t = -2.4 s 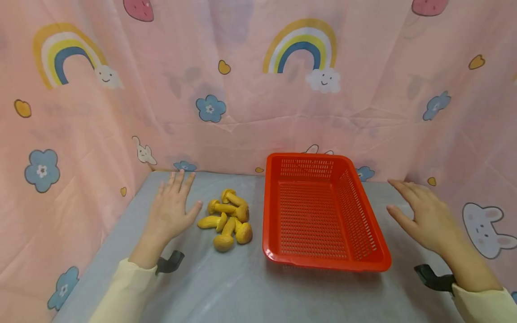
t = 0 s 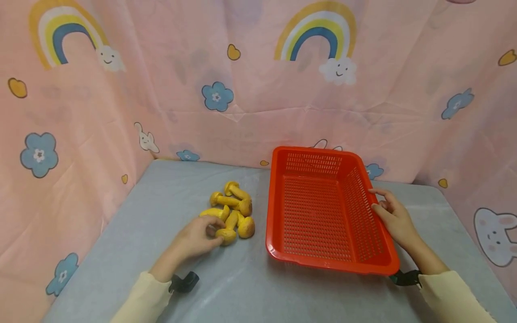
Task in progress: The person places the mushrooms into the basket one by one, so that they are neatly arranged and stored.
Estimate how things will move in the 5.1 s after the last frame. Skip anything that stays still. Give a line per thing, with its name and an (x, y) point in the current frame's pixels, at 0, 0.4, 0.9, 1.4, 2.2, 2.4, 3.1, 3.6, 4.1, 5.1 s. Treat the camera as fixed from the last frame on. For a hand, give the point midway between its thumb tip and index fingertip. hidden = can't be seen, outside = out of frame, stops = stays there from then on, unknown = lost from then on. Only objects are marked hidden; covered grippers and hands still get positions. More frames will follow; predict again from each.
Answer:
yellow mushroom with brown cap: (229, 229) (229, 229) (229, 229) (229, 230) (230, 225) (230, 224) (233, 216) (240, 210) (244, 203) (259, 193)
left hand: (232, 233) (233, 234) (233, 234) (233, 235) (235, 232) (235, 231) (238, 223) (244, 217) (249, 210) (263, 200)

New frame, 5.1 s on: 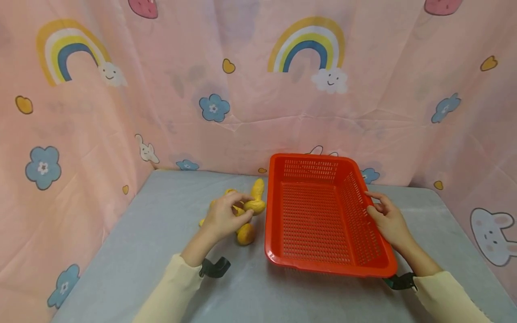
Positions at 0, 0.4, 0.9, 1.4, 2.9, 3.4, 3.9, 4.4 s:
yellow mushroom with brown cap: (256, 198) (264, 190) (276, 177) (285, 168) (300, 176) (299, 182) (298, 183) (296, 186)
left hand: (260, 206) (269, 197) (281, 183) (290, 172) (308, 179) (307, 184) (304, 188) (302, 190)

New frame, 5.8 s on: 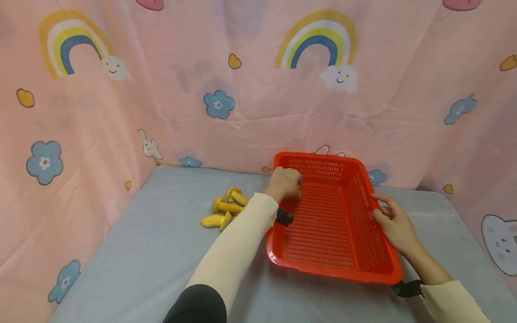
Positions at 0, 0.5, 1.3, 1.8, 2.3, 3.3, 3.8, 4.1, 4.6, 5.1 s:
left hand: (307, 189) (310, 188) (313, 170) (310, 161) (302, 169) (272, 204) (266, 218) (262, 222) (260, 227) (261, 229)

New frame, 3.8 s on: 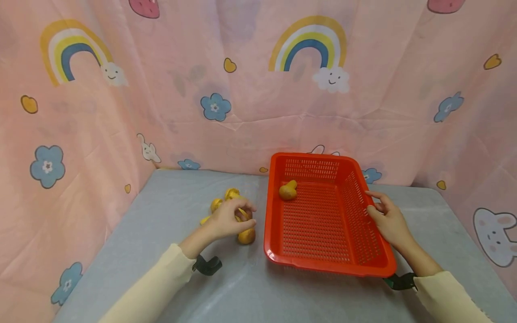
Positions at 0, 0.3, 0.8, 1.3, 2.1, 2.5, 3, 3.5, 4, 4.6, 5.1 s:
yellow mushroom with brown cap: (246, 234) (246, 234) (246, 234) (245, 231) (246, 230) (244, 231) (243, 231) (243, 228) (243, 223) (243, 214) (246, 204)
left hand: (263, 216) (259, 221) (257, 226) (259, 228) (258, 231) (256, 231) (255, 231) (254, 229) (253, 224) (252, 215) (254, 206)

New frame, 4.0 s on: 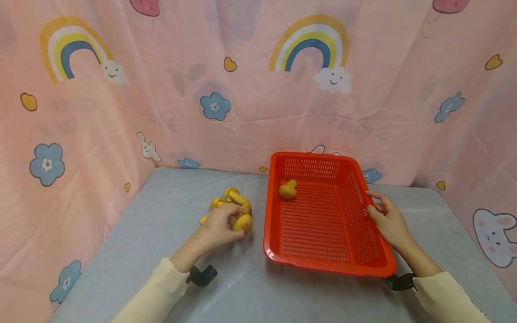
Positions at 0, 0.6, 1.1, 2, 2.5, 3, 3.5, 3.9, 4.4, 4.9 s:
yellow mushroom with brown cap: (242, 223) (242, 213) (246, 203) (252, 191) (260, 186) (273, 177) (287, 172) (298, 168) (305, 165) (311, 168)
left hand: (253, 223) (251, 214) (254, 205) (261, 195) (269, 189) (281, 181) (296, 176) (306, 171) (314, 168) (320, 169)

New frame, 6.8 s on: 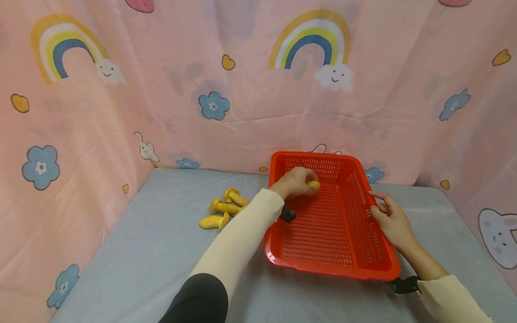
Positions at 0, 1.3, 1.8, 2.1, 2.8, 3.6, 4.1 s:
left hand: (322, 187) (322, 195) (322, 194) (323, 192) (328, 178) (318, 173) (305, 177)

